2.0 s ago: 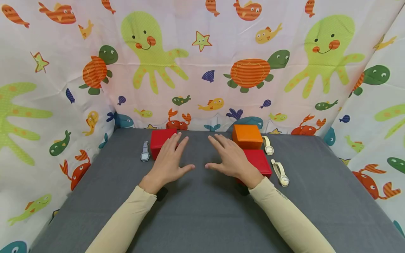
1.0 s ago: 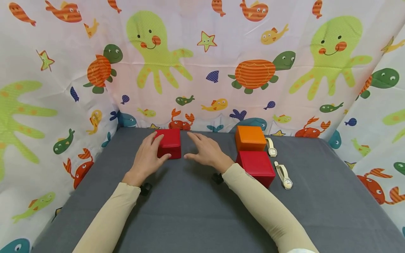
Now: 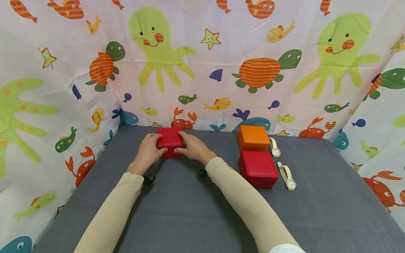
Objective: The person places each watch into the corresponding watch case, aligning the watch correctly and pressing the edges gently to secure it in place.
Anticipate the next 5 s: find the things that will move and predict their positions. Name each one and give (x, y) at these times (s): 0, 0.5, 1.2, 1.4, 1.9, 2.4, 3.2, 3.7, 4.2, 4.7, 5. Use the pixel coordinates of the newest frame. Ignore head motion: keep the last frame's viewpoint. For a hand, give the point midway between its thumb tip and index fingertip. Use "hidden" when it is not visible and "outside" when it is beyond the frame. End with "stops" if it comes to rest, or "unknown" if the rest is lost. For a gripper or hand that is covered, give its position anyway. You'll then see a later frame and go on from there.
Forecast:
red watch case: (170, 142) (171, 142) (184, 147) (188, 148) (193, 151) stops
left hand: (167, 142) (167, 143) (182, 148) (186, 149) (190, 152) (186, 155) stops
right hand: (179, 142) (180, 141) (193, 146) (197, 147) (202, 150) (203, 152) (202, 151) (203, 149) (201, 152) (199, 157) (200, 158)

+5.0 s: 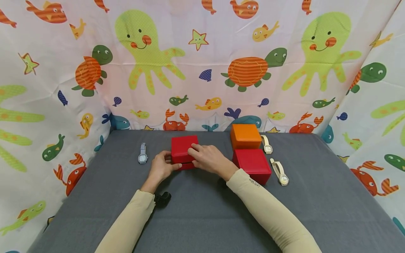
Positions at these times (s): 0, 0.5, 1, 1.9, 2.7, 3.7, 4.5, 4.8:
left hand: (179, 158) (179, 158) (179, 158) (179, 158) (179, 158) (159, 152) (147, 155) (147, 157)
right hand: (193, 158) (194, 154) (192, 141) (191, 123) (192, 122) (196, 140) (186, 152) (187, 154)

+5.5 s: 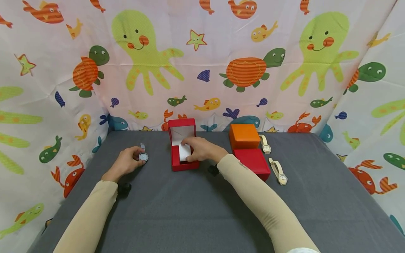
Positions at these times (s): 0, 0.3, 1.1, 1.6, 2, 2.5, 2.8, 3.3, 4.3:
light blue watch: (144, 156) (149, 153) (173, 153) (183, 156) (182, 157) (181, 154) (181, 155) (182, 156) (183, 151)
white watch cushion: (184, 152) (185, 151) (188, 157) (193, 159) (192, 159) (191, 156) (190, 157) (191, 157) (191, 152)
left hand: (147, 156) (153, 153) (177, 153) (186, 157) (186, 157) (186, 157) (187, 156) (188, 157) (186, 154)
right hand: (186, 152) (186, 151) (190, 155) (194, 156) stops

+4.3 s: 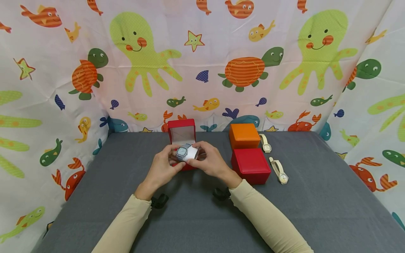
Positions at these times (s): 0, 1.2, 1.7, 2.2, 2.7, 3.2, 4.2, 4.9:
light blue watch: (182, 152) (184, 163) (185, 164) (188, 164) (188, 162) (187, 162) (184, 160) (184, 157)
white watch cushion: (190, 153) (190, 160) (192, 161) (187, 161) stops
left hand: (185, 155) (186, 160) (187, 160) (189, 160) (190, 160) (191, 162) (187, 158) (185, 159)

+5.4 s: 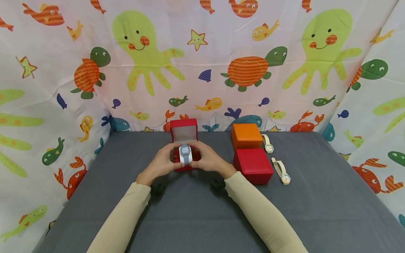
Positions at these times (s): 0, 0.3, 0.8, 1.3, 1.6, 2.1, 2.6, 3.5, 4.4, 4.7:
right hand: (189, 154) (190, 153) (191, 153) (191, 152) (191, 152) (191, 152) (197, 136) (192, 123) (194, 136) (195, 144)

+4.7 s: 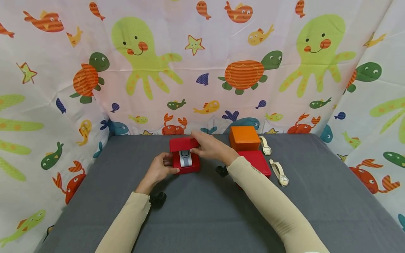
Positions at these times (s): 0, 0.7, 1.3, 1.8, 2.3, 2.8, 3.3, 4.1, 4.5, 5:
red watch case: (185, 155) (184, 156) (185, 156) (186, 156) (173, 152) (156, 146) (149, 142) stops
left hand: (177, 162) (178, 162) (177, 162) (176, 160) (164, 155) (147, 147) (140, 144) (142, 140) (179, 153) (222, 166)
right hand: (192, 146) (193, 160) (195, 158) (199, 156) (186, 151) (170, 146) (162, 142) (168, 143) (193, 154) (229, 159)

